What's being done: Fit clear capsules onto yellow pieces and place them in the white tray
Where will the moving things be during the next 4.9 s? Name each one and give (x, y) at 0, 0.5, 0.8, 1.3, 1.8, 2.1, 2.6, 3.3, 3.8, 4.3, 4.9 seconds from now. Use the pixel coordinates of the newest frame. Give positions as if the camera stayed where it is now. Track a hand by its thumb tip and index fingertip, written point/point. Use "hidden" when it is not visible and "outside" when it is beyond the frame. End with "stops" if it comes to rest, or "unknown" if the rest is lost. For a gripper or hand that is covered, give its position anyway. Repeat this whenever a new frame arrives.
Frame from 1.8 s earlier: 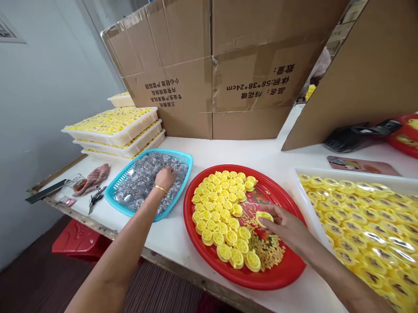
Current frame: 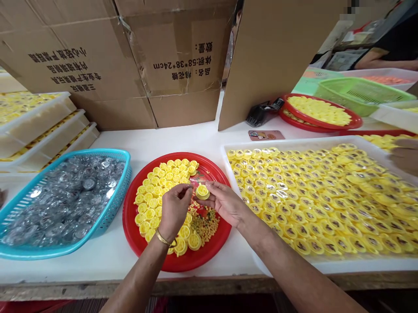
yellow plastic piece: (202, 192) (205, 187) (204, 188) (203, 187) (204, 187) (205, 186) (207, 184) (205, 183) (206, 190) (202, 190) (197, 193)
clear plastic capsule: (193, 183) (196, 186) (196, 188) (197, 185) (203, 186) (205, 185) (207, 183) (205, 182) (206, 189) (202, 189) (197, 192)
left hand: (193, 188)/(194, 190) (200, 192)/(203, 186) (201, 192)/(199, 191) (199, 189)/(195, 183) (207, 191)/(205, 181) (209, 191)/(206, 181) (208, 191)/(208, 181) (202, 185)/(202, 181) (208, 188)/(205, 185) (200, 197)/(201, 202) (191, 199)/(195, 199)
right hand: (205, 182)/(206, 185) (208, 180)/(204, 181) (207, 181)/(205, 182) (207, 181)/(206, 180) (209, 181)/(210, 181) (211, 180)/(211, 181) (210, 180)/(211, 182) (208, 185)/(213, 182) (208, 184)/(211, 184) (206, 183)/(201, 180) (193, 198)/(190, 189)

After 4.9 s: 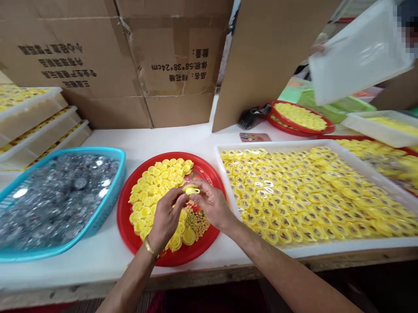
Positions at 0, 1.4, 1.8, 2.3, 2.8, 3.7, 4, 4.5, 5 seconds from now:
yellow plastic piece: (187, 170) (187, 170) (185, 168) (188, 176) (194, 198) (193, 197) (196, 194) (199, 190) (199, 190)
clear plastic capsule: hidden hidden hidden hidden (87, 190) (153, 191) (173, 187) (191, 189) (198, 189)
left hand: (185, 195)/(189, 195) (173, 191)/(175, 192) (93, 181)/(96, 178) (95, 192)/(98, 186) (92, 185)/(93, 185) (151, 190)/(152, 188) (169, 191)/(172, 183) (191, 190)/(188, 188) (199, 189)/(194, 187)
right hand: (188, 194)/(184, 186) (275, 134)/(273, 133) (189, 170)/(183, 165) (190, 177)/(188, 173) (195, 199)/(193, 194) (190, 200)/(190, 191) (192, 198)/(191, 189) (197, 194)/(195, 186) (197, 194)/(192, 186)

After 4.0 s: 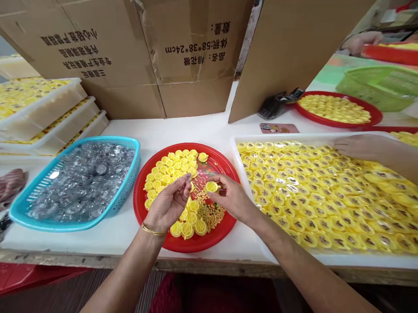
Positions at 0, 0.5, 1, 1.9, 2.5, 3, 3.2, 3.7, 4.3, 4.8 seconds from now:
yellow plastic piece: (212, 187) (217, 182) (218, 182) (217, 178) (224, 173) (223, 175) (223, 175) (221, 181) (219, 179) (218, 178)
clear plastic capsule: (189, 177) (207, 181) (215, 182) (202, 182) hidden hidden hidden hidden (208, 176) (204, 178)
left hand: (184, 181)/(187, 174) (207, 182)/(205, 180) (216, 182)/(210, 180) (203, 178)/(200, 182) (216, 197)/(218, 198) (217, 205)/(221, 206) (219, 207)/(223, 212) (216, 180)/(223, 184) (214, 178)/(214, 183) (203, 175)/(202, 177)
right hand: (208, 190)/(206, 181) (214, 187)/(211, 178) (213, 187)/(208, 178) (213, 183)/(212, 172) (220, 177)/(219, 171) (219, 180)/(219, 173) (219, 180)/(218, 173) (214, 185)/(212, 176) (214, 183)/(213, 174) (214, 184)/(214, 174)

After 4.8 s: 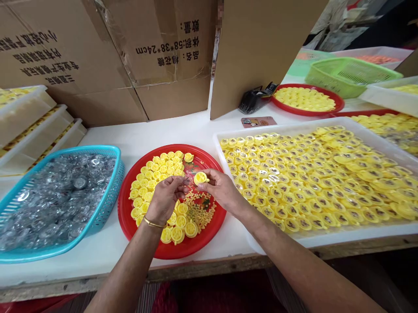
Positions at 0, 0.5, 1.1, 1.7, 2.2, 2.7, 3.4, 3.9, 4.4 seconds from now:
yellow plastic piece: (201, 178) (199, 179) (199, 181) (199, 182) (203, 177) (197, 177) (283, 136) hidden hidden
clear plastic capsule: (187, 180) (190, 178) (199, 180) (199, 181) (203, 176) (197, 176) (283, 135) hidden hidden
left hand: (185, 177)/(185, 179) (193, 178)/(193, 179) (200, 178)/(196, 178) (201, 178)/(197, 179) (204, 179)/(198, 177) (202, 183)/(197, 170) (185, 183)/(182, 176) (183, 192)/(181, 187) (170, 185)/(172, 182)
right hand: (198, 185)/(197, 175) (197, 186)/(193, 175) (196, 185)/(192, 176) (196, 186)/(191, 177) (201, 181)/(197, 165) (199, 182)/(193, 164) (281, 134)/(279, 134) unknown

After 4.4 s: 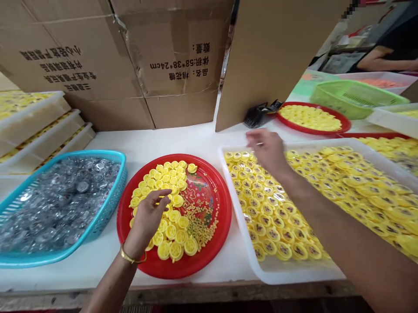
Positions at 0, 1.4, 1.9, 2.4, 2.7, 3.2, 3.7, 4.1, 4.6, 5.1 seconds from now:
yellow plastic piece: (192, 168) (200, 196) (201, 194) (200, 191) (195, 194) (193, 195) (192, 198) (190, 199) (192, 195) (195, 192)
clear plastic capsule: hidden hidden hidden hidden (87, 196) (166, 194) (185, 193) stops
right hand: (249, 141)/(239, 139) (197, 204)/(197, 190) (192, 205)/(195, 189) (197, 195)/(196, 186) (191, 198)/(195, 188) (190, 200)/(190, 191) (189, 203)/(189, 195) (188, 203)/(187, 196) (187, 208)/(189, 188) (187, 200)/(190, 186)

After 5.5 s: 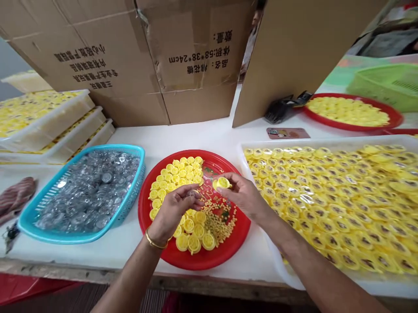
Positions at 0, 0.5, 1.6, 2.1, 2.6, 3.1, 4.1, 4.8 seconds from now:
yellow plastic piece: (221, 183) (218, 187) (218, 191) (215, 194) (216, 191) (219, 191) (216, 190) (214, 192)
clear plastic capsule: hidden hidden (198, 193) (202, 191) (204, 190) (184, 185) hidden hidden
left hand: (201, 196)/(201, 186) (158, 189)/(163, 182) (201, 196)/(196, 193) (200, 190)/(201, 194) (199, 192)/(202, 189) (184, 185)/(182, 182) (112, 193)/(114, 193) (125, 183)/(129, 181)
right hand: (217, 187)/(217, 179) (214, 192)/(213, 184) (214, 193)/(211, 187) (210, 199)/(209, 190) (212, 197)/(211, 187) (211, 195)/(210, 184) (209, 197)/(209, 187) (207, 197)/(208, 187)

